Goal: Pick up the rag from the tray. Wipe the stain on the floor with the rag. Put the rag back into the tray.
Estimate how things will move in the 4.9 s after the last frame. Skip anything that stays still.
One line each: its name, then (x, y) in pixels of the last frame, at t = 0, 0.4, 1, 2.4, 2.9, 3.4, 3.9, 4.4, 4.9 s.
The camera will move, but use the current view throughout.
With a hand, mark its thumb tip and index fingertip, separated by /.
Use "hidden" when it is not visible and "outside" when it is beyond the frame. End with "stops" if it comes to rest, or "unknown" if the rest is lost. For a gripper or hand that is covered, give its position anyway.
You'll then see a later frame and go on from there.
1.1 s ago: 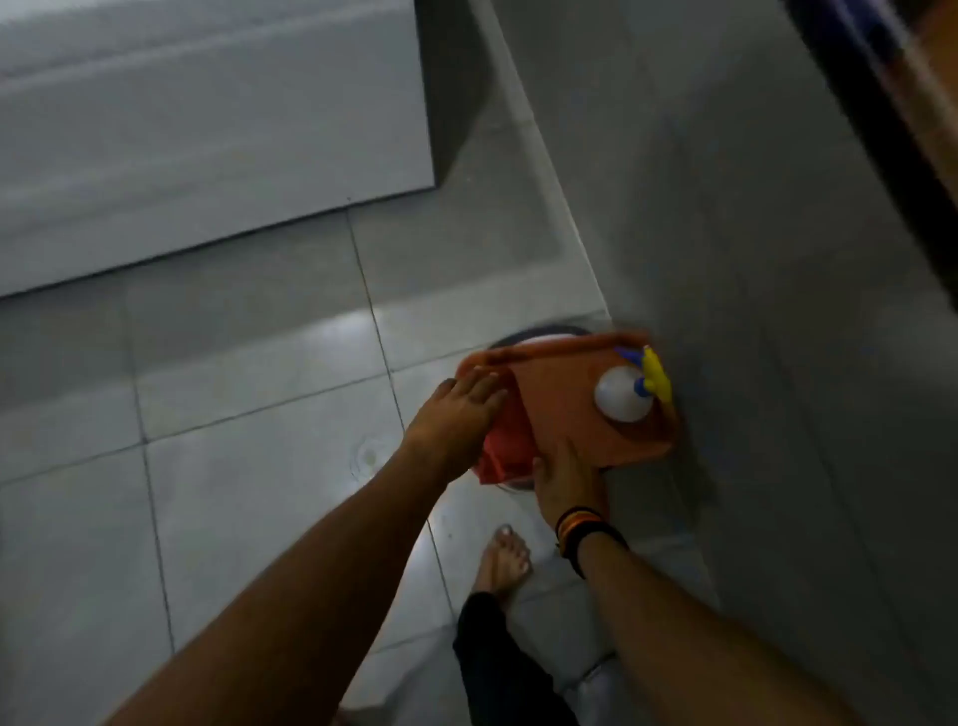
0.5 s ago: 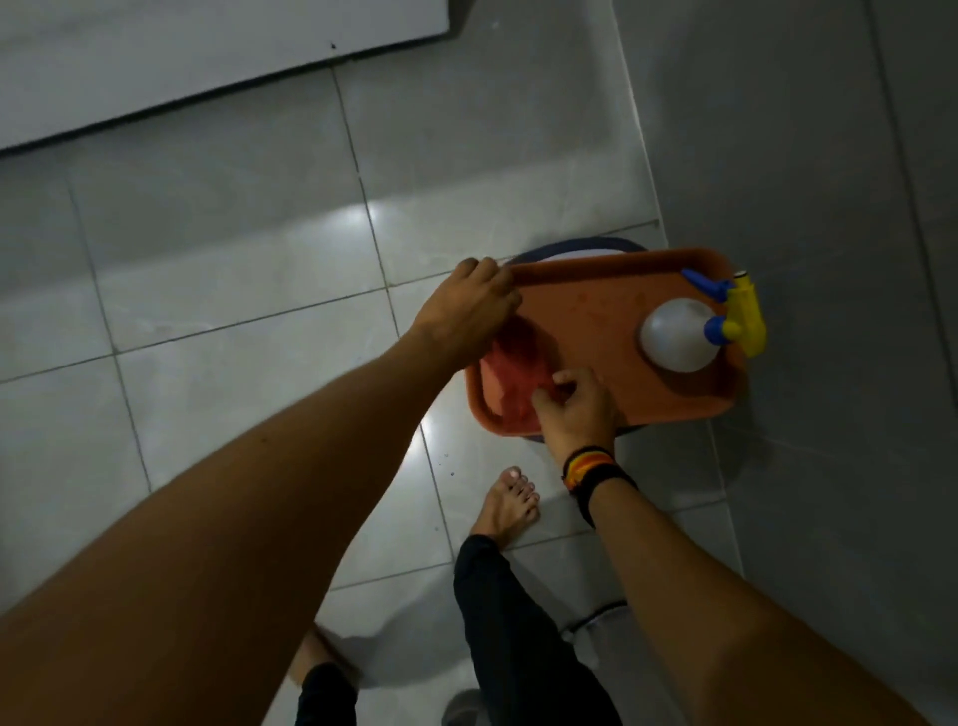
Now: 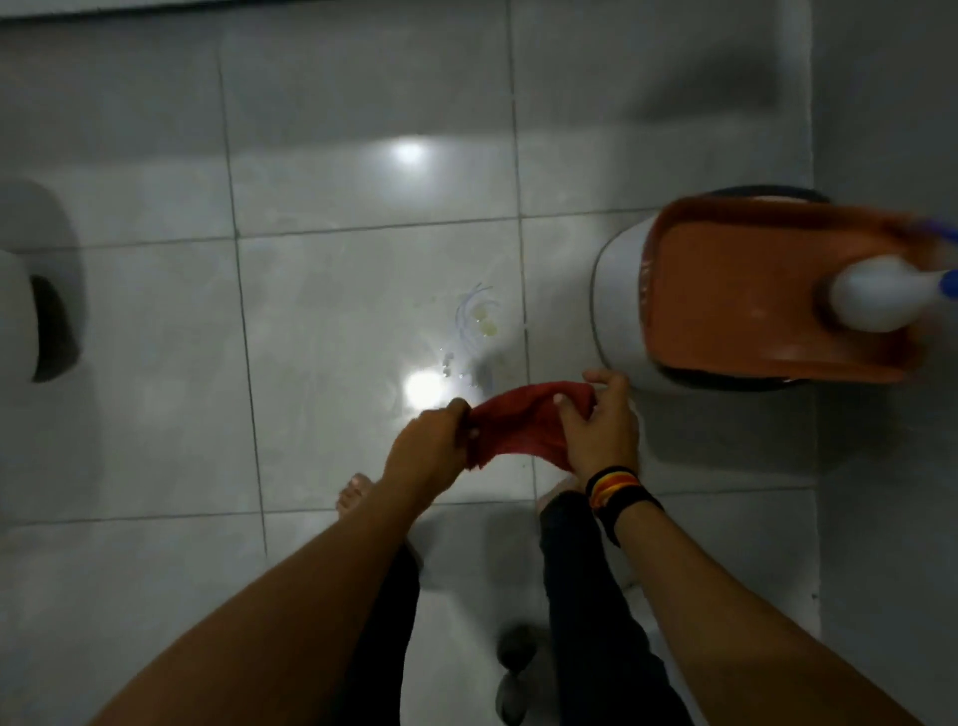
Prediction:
red rag: (527, 421) (496, 421) (485, 437) (454, 299) (464, 409) (543, 360) (540, 401) (504, 460) (579, 412)
left hand: (476, 429)/(469, 431) (467, 451)/(448, 425) (455, 458)/(395, 395) (442, 395)/(374, 346) (441, 396)/(374, 346) (435, 405)/(373, 345) (465, 444)/(419, 373) (473, 465)/(444, 397) (540, 418)/(524, 409)
right hand: (563, 396)/(586, 378) (516, 397)/(536, 373) (467, 447)/(467, 413) (432, 297)/(446, 269) (449, 419)/(440, 391) (533, 345)/(560, 329) (529, 390)/(553, 370) (530, 435)/(536, 428) (626, 405)/(638, 395)

